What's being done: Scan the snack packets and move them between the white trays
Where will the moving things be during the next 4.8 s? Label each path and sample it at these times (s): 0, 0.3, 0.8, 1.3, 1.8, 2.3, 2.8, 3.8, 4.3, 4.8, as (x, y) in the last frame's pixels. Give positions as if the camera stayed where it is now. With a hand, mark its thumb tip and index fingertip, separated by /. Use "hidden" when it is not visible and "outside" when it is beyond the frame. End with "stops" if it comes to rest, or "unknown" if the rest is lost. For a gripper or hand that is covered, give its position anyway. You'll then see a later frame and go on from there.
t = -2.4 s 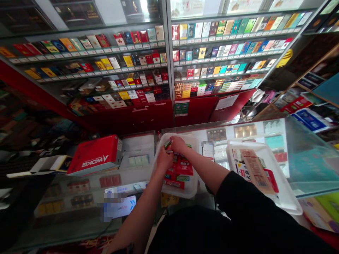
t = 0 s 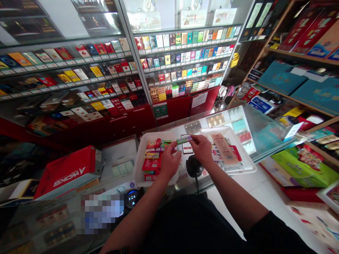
green and purple candy stick: (184, 140) (189, 140) (195, 144) (198, 146) (209, 145) (226, 151) (216, 151) (225, 159) stops
left hand: (180, 151)/(177, 142) (187, 151)/(181, 139) (189, 146)/(187, 142) (192, 147)/(190, 142) (209, 145)/(207, 141) (233, 152)/(229, 153) (216, 147)/(215, 146) (157, 148)/(154, 145) (151, 150)/(151, 148) unknown
right hand: (192, 140)/(190, 136) (199, 140)/(198, 135) (206, 143)/(204, 140) (209, 144)/(208, 142) (222, 145)/(221, 143) (235, 150)/(234, 148) (222, 144)/(221, 143) (163, 140)/(163, 138) (151, 147)/(151, 144) (154, 148)/(154, 147)

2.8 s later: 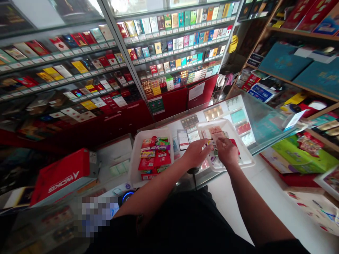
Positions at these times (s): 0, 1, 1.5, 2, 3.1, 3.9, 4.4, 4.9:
green and purple candy stick: (213, 147) (222, 154) stops
small orange snack packet: (146, 143) (146, 143) (144, 145) (145, 143) (172, 130) (188, 135) (190, 137) (191, 139)
left hand: (211, 145)/(211, 143) (151, 147)/(148, 144) (145, 150)/(145, 147) unknown
right hand: (218, 141)/(218, 138) (157, 138)/(158, 137) (146, 147)/(146, 143) (148, 147)/(149, 146) (178, 133)/(174, 137) (196, 138)/(190, 142) (198, 140)/(192, 144) (199, 142)/(193, 145)

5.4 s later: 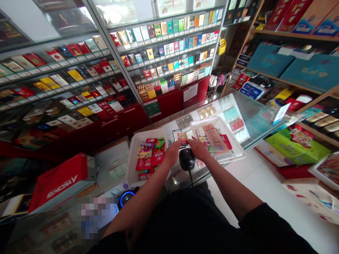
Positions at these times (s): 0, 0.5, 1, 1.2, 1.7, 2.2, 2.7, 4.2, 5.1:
small orange snack packet: (182, 138) (187, 134) (209, 131) (217, 132) (221, 134) stops
red candy stick: (151, 140) (151, 140) (151, 140) (151, 140) (151, 140) (151, 140) (151, 140) (152, 141) (158, 140)
left hand: (178, 142)/(182, 142) (186, 141)/(191, 141) (215, 138)/(216, 139) (224, 138)/(225, 140) (232, 138)/(232, 138) (219, 144)/(216, 140) (172, 152)/(171, 148) (147, 141)/(149, 141) (150, 141)/(151, 138)
right hand: (190, 143)/(185, 143) (198, 138)/(191, 140) (225, 134)/(216, 137) (232, 134)/(224, 139) (233, 135)/(228, 138) (218, 134)/(213, 137) (180, 142)/(178, 142) (155, 140)/(154, 141) (165, 137)/(163, 138)

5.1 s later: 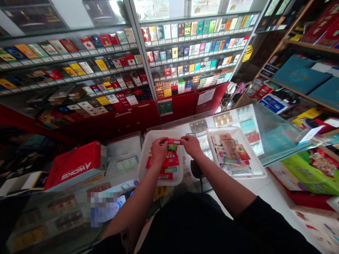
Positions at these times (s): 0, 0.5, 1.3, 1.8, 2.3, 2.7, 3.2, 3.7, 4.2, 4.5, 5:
red candy stick: (174, 142) (187, 141) (194, 146) (198, 144) (221, 147) (242, 159) (244, 167) (242, 170) stops
left hand: (167, 141)/(167, 139) (180, 144)/(180, 140) (184, 148)/(183, 142) (191, 149)/(190, 141) (219, 156)/(218, 147) (245, 166)/(238, 157) (247, 171)/(242, 165) (236, 167)/(233, 163) (188, 156)/(186, 154) (170, 154)/(169, 151) (158, 151)/(159, 148)
right hand: (182, 140)/(180, 140) (196, 140)/(194, 139) (205, 144)/(201, 143) (210, 143)/(208, 141) (234, 146)/(230, 146) (255, 155)/(251, 154) (259, 164)/(255, 163) (245, 155)/(240, 154) (208, 146)/(205, 147) (187, 146)/(184, 147) (169, 145)/(169, 145)

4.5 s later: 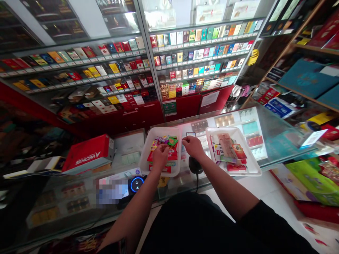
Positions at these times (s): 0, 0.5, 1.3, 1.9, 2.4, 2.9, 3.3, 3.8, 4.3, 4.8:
purple candy stick: (162, 140) (162, 140) (159, 140) (165, 140) (175, 138) (189, 139) (196, 142) (202, 142) (208, 144) (225, 142)
left hand: (169, 147)/(168, 145) (159, 145)/(160, 143) (158, 144)/(159, 142) (156, 142)/(154, 138) (166, 141)/(165, 137) (179, 144)/(177, 137) (187, 146)/(184, 138) (192, 145)/(190, 139) (199, 145)/(196, 138) (218, 143)/(215, 137)
right hand: (184, 140)/(182, 142) (169, 140)/(169, 141) (165, 141)/(166, 141) (174, 137)/(172, 137) (186, 135)/(183, 134) (201, 137)/(199, 134) (209, 140)/(206, 139) (216, 141)/(214, 138) (221, 144)/(220, 141) (239, 145)/(236, 142)

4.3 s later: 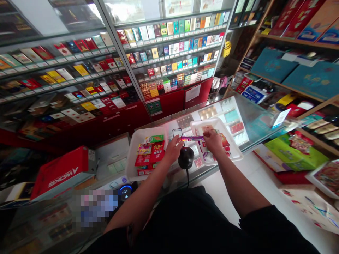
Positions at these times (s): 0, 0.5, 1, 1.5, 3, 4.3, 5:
purple candy stick: (192, 138) (207, 135) (215, 129) (215, 130) (211, 132) stops
flat red snack pouch: (149, 158) (149, 158) (149, 158) (149, 158) (149, 160) (149, 149) (163, 141)
left hand: (183, 141)/(180, 135) (201, 137)/(197, 131) (212, 132)/(209, 127) (213, 134)/(210, 130) (147, 160)/(147, 158) unknown
right hand: (205, 136)/(204, 134) (221, 135)/(218, 133) (228, 129)/(226, 125) (224, 126)/(222, 124) (157, 157)/(157, 157) (158, 138)/(157, 139) (174, 132)/(174, 132)

